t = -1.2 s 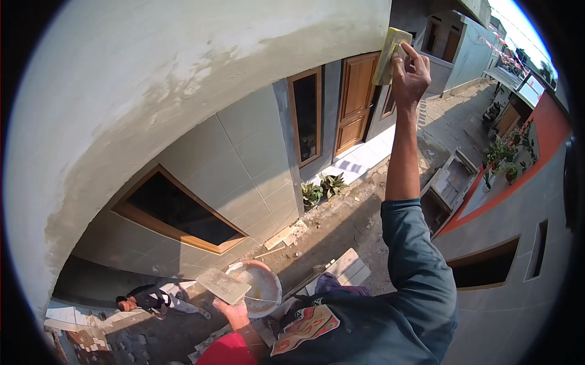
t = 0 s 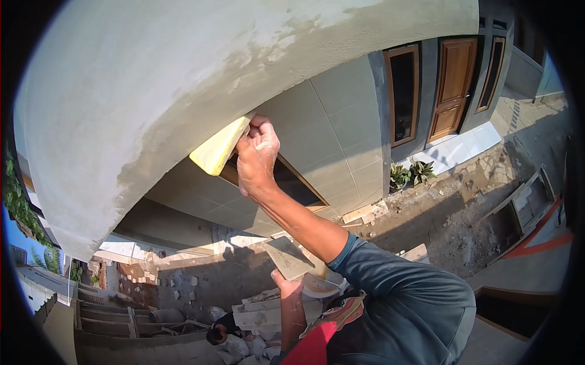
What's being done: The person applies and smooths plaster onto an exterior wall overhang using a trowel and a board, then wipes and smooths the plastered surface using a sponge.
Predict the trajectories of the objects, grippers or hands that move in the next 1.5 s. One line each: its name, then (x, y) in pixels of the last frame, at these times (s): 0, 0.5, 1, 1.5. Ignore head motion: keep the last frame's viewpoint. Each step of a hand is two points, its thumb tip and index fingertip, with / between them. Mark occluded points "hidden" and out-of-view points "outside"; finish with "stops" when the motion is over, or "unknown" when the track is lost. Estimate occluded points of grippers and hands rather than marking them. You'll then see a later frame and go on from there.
yellow sponge float: (220, 146) (436, 42) (131, 183) hidden
rectangular wooden plastering board: (288, 257) (275, 264) (273, 258) (274, 249)
left hand: (272, 263)/(283, 250) (265, 264)/(272, 255) (265, 262)/(269, 252) (267, 262)/(271, 247)
right hand: (233, 124)/(243, 112) (445, 39)/(457, 29) (145, 192)/(129, 187) (305, 247)/(298, 241)

